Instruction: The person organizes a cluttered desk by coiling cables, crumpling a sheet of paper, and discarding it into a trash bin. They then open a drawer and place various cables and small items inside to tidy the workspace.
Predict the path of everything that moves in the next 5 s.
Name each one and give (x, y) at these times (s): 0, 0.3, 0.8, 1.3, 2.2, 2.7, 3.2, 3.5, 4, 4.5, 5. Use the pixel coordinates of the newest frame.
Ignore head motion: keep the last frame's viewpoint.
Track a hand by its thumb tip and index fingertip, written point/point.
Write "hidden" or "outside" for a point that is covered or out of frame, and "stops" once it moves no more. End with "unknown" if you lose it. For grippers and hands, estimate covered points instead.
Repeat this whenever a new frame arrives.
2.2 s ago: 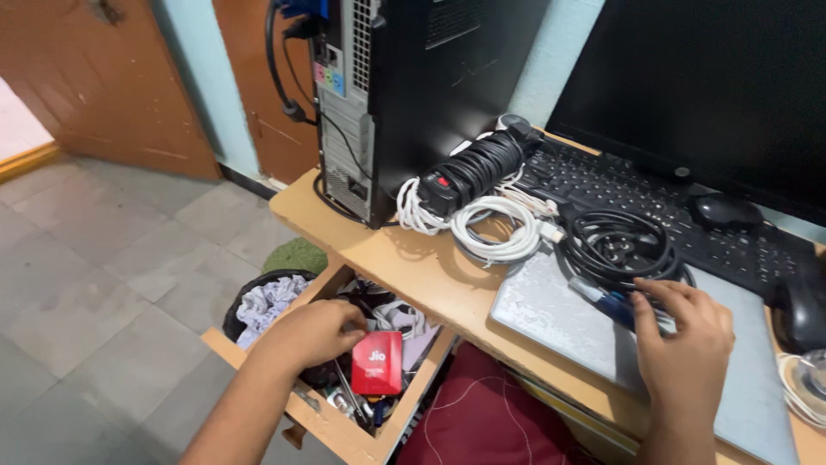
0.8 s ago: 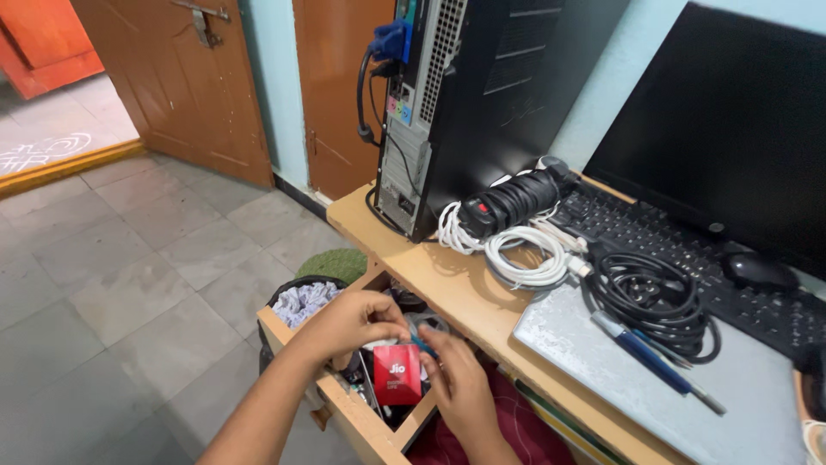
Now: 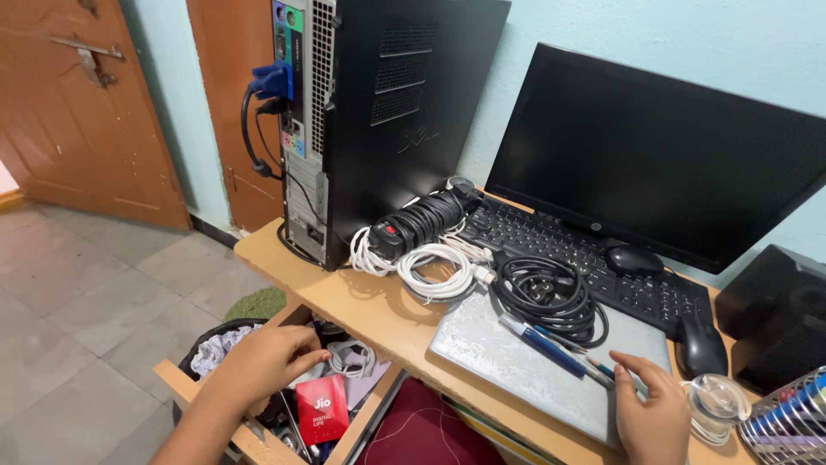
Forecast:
thick white coiled cable: (438, 271) (438, 271) (433, 277) (382, 349) (259, 405) stops
gray coiled cable: (418, 291) (418, 291) (418, 291) (418, 291) (404, 290) (427, 283) (465, 264) (391, 303) (297, 372) (304, 369) (313, 368)
left hand: (325, 359)/(313, 353) (323, 358)/(310, 352) (319, 349)/(305, 348) (251, 298)/(256, 310) (287, 325)/(282, 327) (286, 319)/(288, 310) (295, 320)/(288, 318) (295, 320)/(306, 300) (267, 302)/(283, 315) (304, 346)/(282, 330) (304, 357)/(301, 324)
right hand: (620, 369)/(618, 355) (612, 357)/(611, 340) (440, 308)/(441, 279) (416, 346)/(406, 327) (399, 283)/(404, 267) (418, 304)/(429, 280) (504, 241)/(487, 253) (441, 284)/(419, 287) (314, 433)/(298, 403) (329, 419)/(322, 398) (322, 403)/(322, 366)

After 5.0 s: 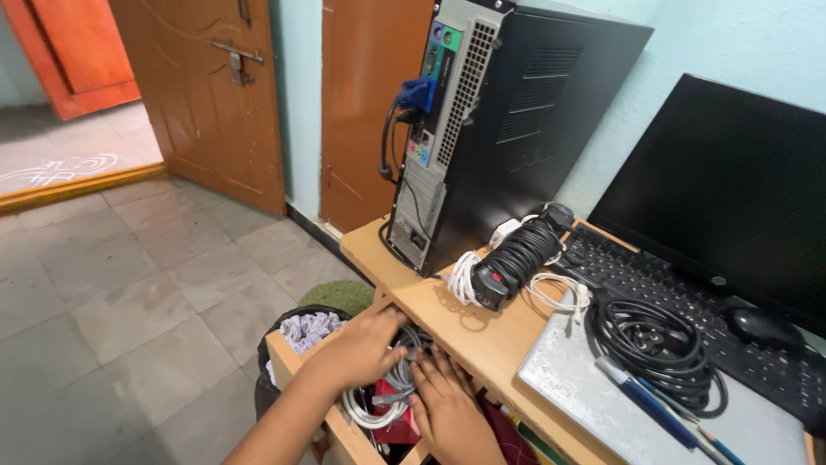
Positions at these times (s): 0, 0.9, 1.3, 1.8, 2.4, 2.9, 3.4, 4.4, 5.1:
small cream coiled cable: (559, 294) (534, 303) (388, 373) (398, 375) stops
large black coiled cable: (647, 342) (647, 342) (647, 342) (641, 325) (704, 301) (825, 313) outside (397, 359) (397, 377)
left hand: (399, 349)/(398, 316) (386, 298)/(387, 295) (364, 284)/(364, 277) (377, 296)/(377, 284) (375, 296)/(379, 285) (377, 296)/(378, 289) (378, 295)/(376, 290) (335, 343)/(353, 315) (357, 347)/(364, 324)
right hand: (412, 397)/(415, 361) (567, 326)/(561, 314) (408, 425)/(400, 414) (602, 351)/(635, 329) (703, 317)/(724, 323) outside outside (467, 349)/(443, 351) (434, 379)/(452, 355)

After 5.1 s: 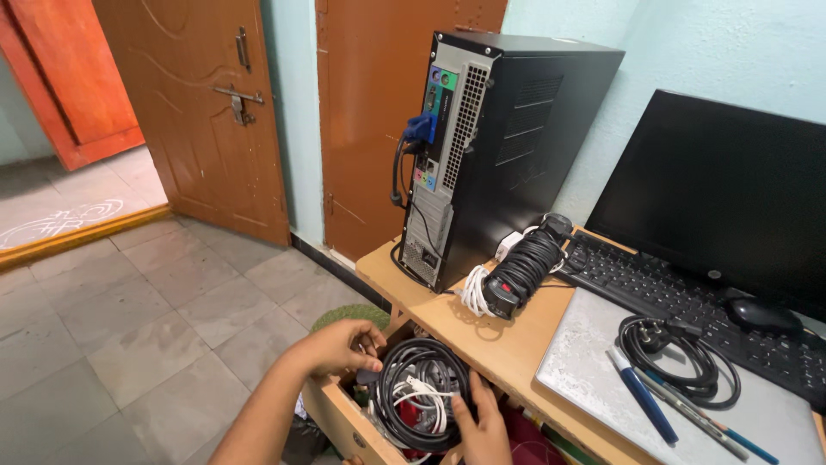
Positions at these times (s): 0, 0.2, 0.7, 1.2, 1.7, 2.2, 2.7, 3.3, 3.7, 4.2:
large black coiled cable: (422, 393) (418, 377) (415, 351) (438, 360) (437, 386) stops
black coiled power cord: (675, 360) (675, 360) (675, 360) (675, 360) (676, 354) (673, 338) (601, 278) (407, 362) (428, 370) (414, 378)
left hand: (378, 367)/(382, 345) (382, 365)/(377, 342) (394, 382)/(389, 329) (402, 383)/(385, 318) (398, 340)/(383, 325) (397, 330)/(385, 330) (384, 318)/(374, 317) (393, 382)/(384, 325) (396, 387)/(399, 346) (398, 379)/(394, 336)
right hand: (455, 394)/(470, 369) (417, 420)/(430, 370) (389, 399)/(385, 360) (433, 421)/(422, 391) (717, 407)/(675, 367) (683, 363)/(694, 359) (635, 307)/(619, 297) (440, 417)/(428, 391) (401, 444)/(399, 385) (445, 368)/(446, 335)

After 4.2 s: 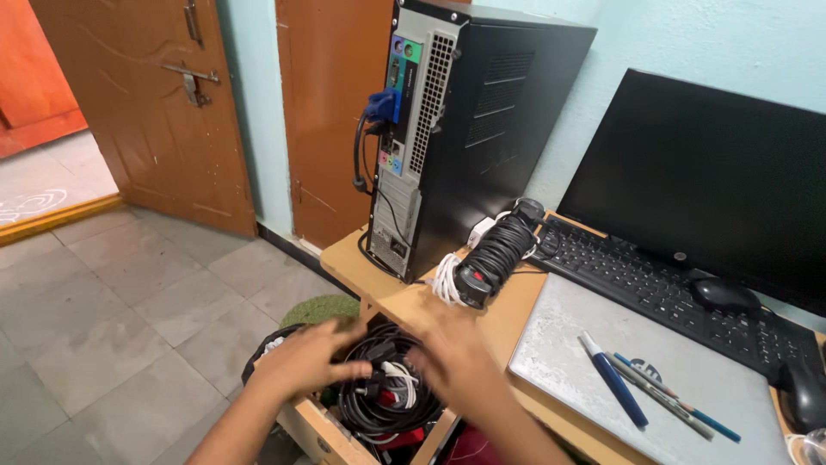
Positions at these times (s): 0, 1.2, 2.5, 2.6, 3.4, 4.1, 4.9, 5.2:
white coiled cable: (448, 280) (390, 353) (377, 388) (380, 393) (387, 392) stops
black power strip wrapped in cord: (498, 254) (498, 254) (498, 254) (498, 254) (507, 248) (600, 236) (591, 254) (576, 255)
thin white charging cable: hidden hidden hidden hidden hidden (524, 241) (534, 234) (541, 208)
left hand: (366, 376)/(363, 332) (367, 378)/(352, 317) (370, 381)/(353, 326) (371, 381)/(352, 325) (357, 343)/(340, 328) (432, 318)/(431, 295) (523, 241)/(525, 236) (523, 209)/(521, 205)
right hand: (413, 362)/(414, 328) (386, 388)/(379, 343) (373, 429)/(356, 394) (370, 439)/(356, 398) (470, 298)/(483, 267) (580, 268)/(589, 245) (551, 286)/(558, 274) (546, 281)/(551, 273)

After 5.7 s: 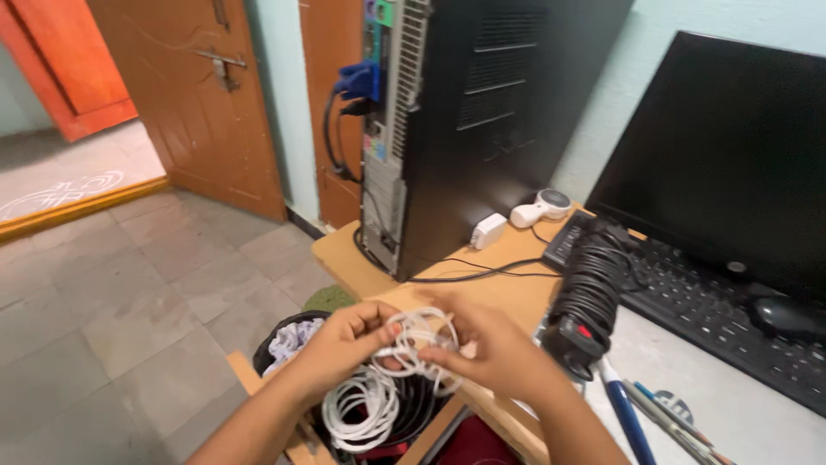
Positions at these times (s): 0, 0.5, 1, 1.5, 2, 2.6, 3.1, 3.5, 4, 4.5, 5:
thin white charging cable: (419, 346) (394, 370) (376, 375) (400, 374) (394, 353) (414, 368) stops
white charger adapter: (488, 231) (488, 231) (488, 231) (488, 231) (488, 231) (483, 235) (491, 247) outside hidden hidden hidden
left hand: (399, 325)/(411, 324) (371, 386)/(378, 341) (361, 446)/(372, 342) (358, 423)/(362, 354) (357, 421)/(368, 354) (330, 357)/(333, 325) (309, 356)/(324, 330) (306, 360)/(324, 336) (320, 386)/(334, 365) (332, 406)/(347, 367) (372, 369)/(385, 334)
right hand: (429, 348)/(422, 291) (384, 421)/(374, 379) (406, 409)/(385, 366) (411, 427)/(395, 388) (402, 416)/(410, 363) (482, 248)/(488, 211) (483, 254)/(496, 242) outside/(371, 437) outside (357, 450)/(358, 428) (415, 421)/(419, 380)

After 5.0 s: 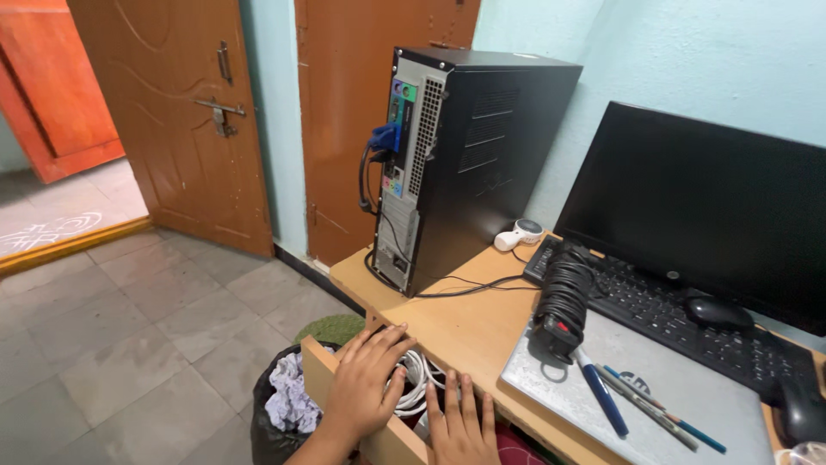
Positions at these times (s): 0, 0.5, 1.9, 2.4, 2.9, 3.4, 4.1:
wooden desk drawer: (382, 400) (374, 399) (380, 400) (382, 392) (400, 394) (405, 382) (405, 388)
left hand: (401, 371)/(409, 341) (406, 360)/(416, 330) (385, 414)/(400, 332) (395, 406)/(413, 328) (415, 360)/(429, 325) (410, 377)/(428, 322) (415, 383)/(424, 328)
right hand: (433, 421)/(435, 384) (399, 437)/(420, 350) (386, 406)/(425, 354) (389, 396)/(425, 337) (419, 372)/(434, 334) (431, 388)/(435, 331) (434, 387)/(436, 340)

